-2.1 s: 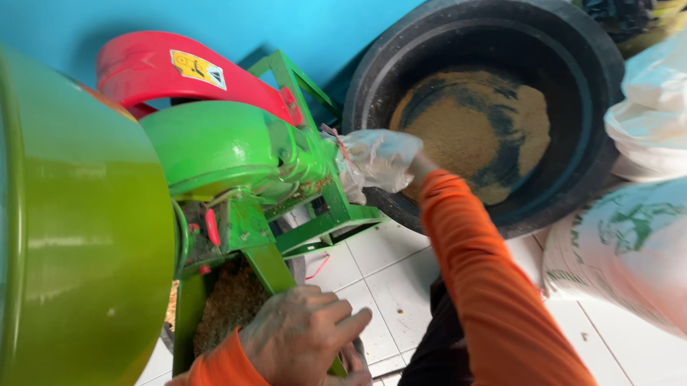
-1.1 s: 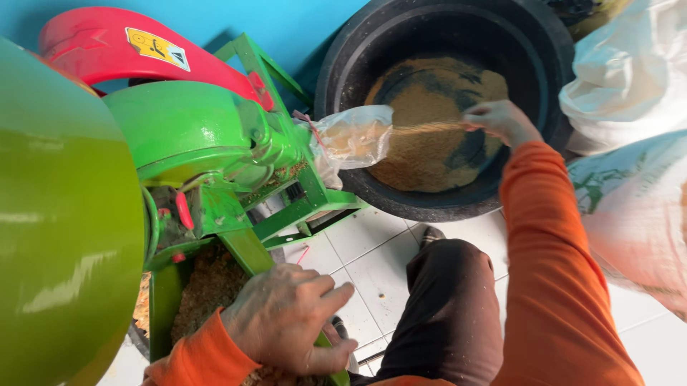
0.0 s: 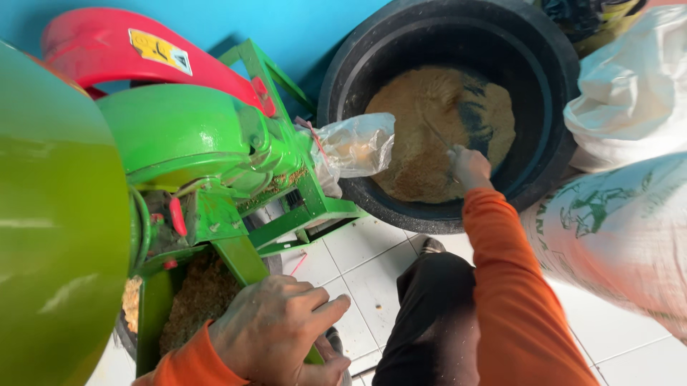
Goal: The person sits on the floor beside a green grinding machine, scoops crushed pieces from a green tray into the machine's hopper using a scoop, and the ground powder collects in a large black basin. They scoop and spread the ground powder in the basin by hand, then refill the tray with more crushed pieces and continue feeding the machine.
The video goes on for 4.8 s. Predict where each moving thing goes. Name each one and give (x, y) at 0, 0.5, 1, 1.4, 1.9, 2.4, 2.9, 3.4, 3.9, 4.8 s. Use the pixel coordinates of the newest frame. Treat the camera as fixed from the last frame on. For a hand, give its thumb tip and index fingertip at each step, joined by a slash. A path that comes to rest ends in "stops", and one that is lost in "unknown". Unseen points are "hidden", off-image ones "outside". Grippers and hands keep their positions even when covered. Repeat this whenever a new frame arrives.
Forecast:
long flat metal scraper: (440, 137) (479, 138) (487, 212) (502, 191) (410, 206) outside outside outside outside outside
left hand: (345, 365)/(334, 311) (348, 356)/(346, 301) (356, 358)/(349, 285) outside/(185, 345) (265, 259)/(244, 223) (233, 332)/(232, 313) (217, 364)/(206, 330) outside/(193, 363) (246, 349)/(233, 342) outside/(198, 366)
right hand: (442, 147)/(447, 146) (488, 170)/(490, 157) (486, 207)/(488, 197) (568, 264)/(572, 236) (551, 244)/(594, 231) outside outside outside outside outside

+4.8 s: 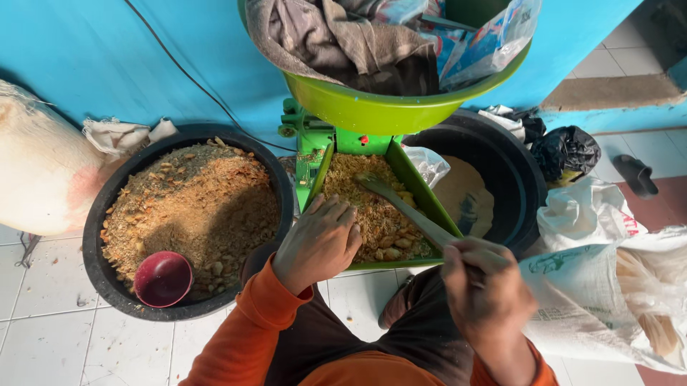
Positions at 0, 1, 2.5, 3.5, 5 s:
long flat metal scraper: (415, 219) (404, 213) (394, 264) (398, 223) (401, 190)
left hand: (357, 228)/(350, 210) (355, 229)/(352, 213) (395, 277)/(405, 236) (379, 249)/(370, 202) (347, 248)/(354, 234)
right hand: (435, 237)/(456, 238) (417, 238)/(434, 235) (518, 283)/(518, 265) (417, 263)/(432, 255) (421, 237)/(429, 230)

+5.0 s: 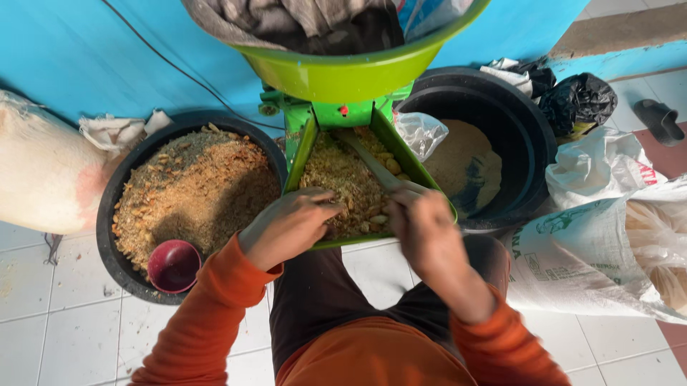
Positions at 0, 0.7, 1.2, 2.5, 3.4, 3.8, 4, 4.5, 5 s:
long flat metal scraper: (374, 164) (389, 170) (415, 189) (377, 212) (338, 186) hidden hidden hidden hidden
left hand: (329, 228)/(335, 213) (330, 203)/(329, 184) (336, 212)/(333, 180) (397, 263)/(399, 213) (379, 238)/(380, 209) (436, 202)/(429, 177) (430, 192)/(419, 173) unknown
right hand: (399, 211)/(405, 204) (413, 213)/(421, 208) (451, 232)/(464, 225) (485, 228)/(496, 201) (475, 218)/(480, 199) (455, 157)/(459, 153) (467, 142)/(481, 135) (414, 126)/(417, 125) (421, 136)/(425, 127)

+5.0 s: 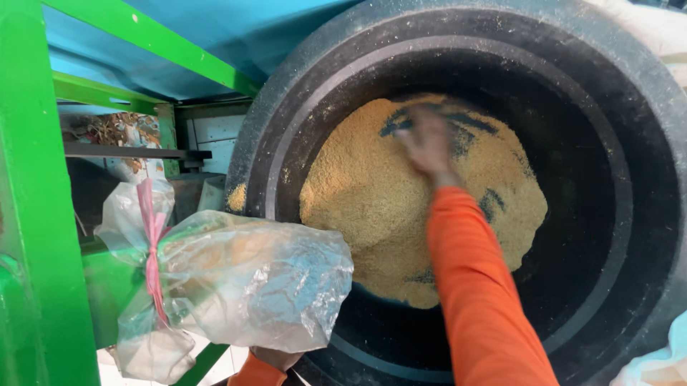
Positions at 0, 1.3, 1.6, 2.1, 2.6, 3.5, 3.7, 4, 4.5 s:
right hand: (392, 131)/(410, 102) (358, 151)/(368, 122) (366, 179)/(365, 171) (387, 228)/(383, 219) (398, 202)/(394, 202) (443, 184)/(434, 153) (434, 171)/(423, 120) (293, 70)/outside (313, 206)/(292, 167)

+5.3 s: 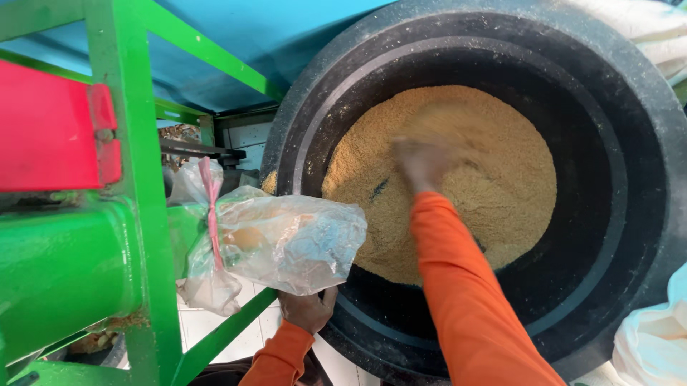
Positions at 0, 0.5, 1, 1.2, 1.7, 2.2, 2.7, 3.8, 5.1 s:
left hand: (333, 280)/(329, 267) (333, 275)/(331, 259) (347, 278)/(344, 260) (374, 251)/(379, 226) (353, 300)/(349, 270) (343, 308)/(344, 287) (341, 302)/(344, 279) (224, 242)/(244, 208) (553, 225)/(559, 216)
right hand: (401, 137)/(417, 150) (427, 217)/(445, 193) (427, 232)/(443, 209) (417, 202)/(420, 185) (351, 288)/(331, 266) (387, 163)/(388, 129) (425, 141)/(435, 123) (301, 235)/(296, 218) (380, 304)/(394, 275)

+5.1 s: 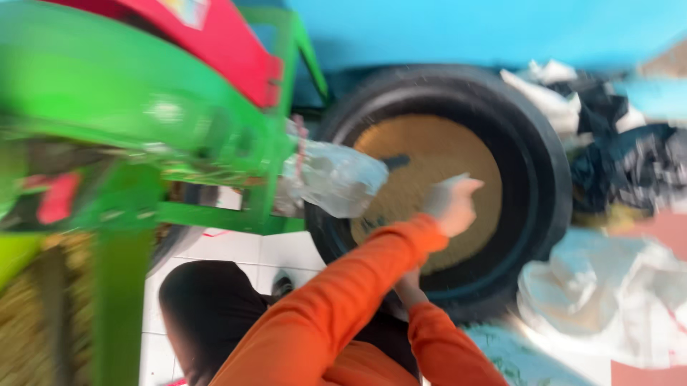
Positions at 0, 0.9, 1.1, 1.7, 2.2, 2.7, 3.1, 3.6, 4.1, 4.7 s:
long flat metal scraper: (53, 306) (53, 306) (53, 306) (53, 306) (53, 306) (53, 306) (112, 362) outside outside outside
left hand: (488, 184)/(492, 183) (161, 367)/(156, 318) outside/(155, 352) outside/(159, 346) outside/(167, 360) outside outside/(129, 373) (141, 381)/(145, 375) (0, 303)/(11, 287) (114, 242)/(128, 235)
right hand: (376, 245)/(387, 231) (261, 71)/(260, 64) (271, 75)/(270, 50) (145, 38)/outside (212, 110)/(233, 88) (204, 314)/(247, 269) outside outside outside outside

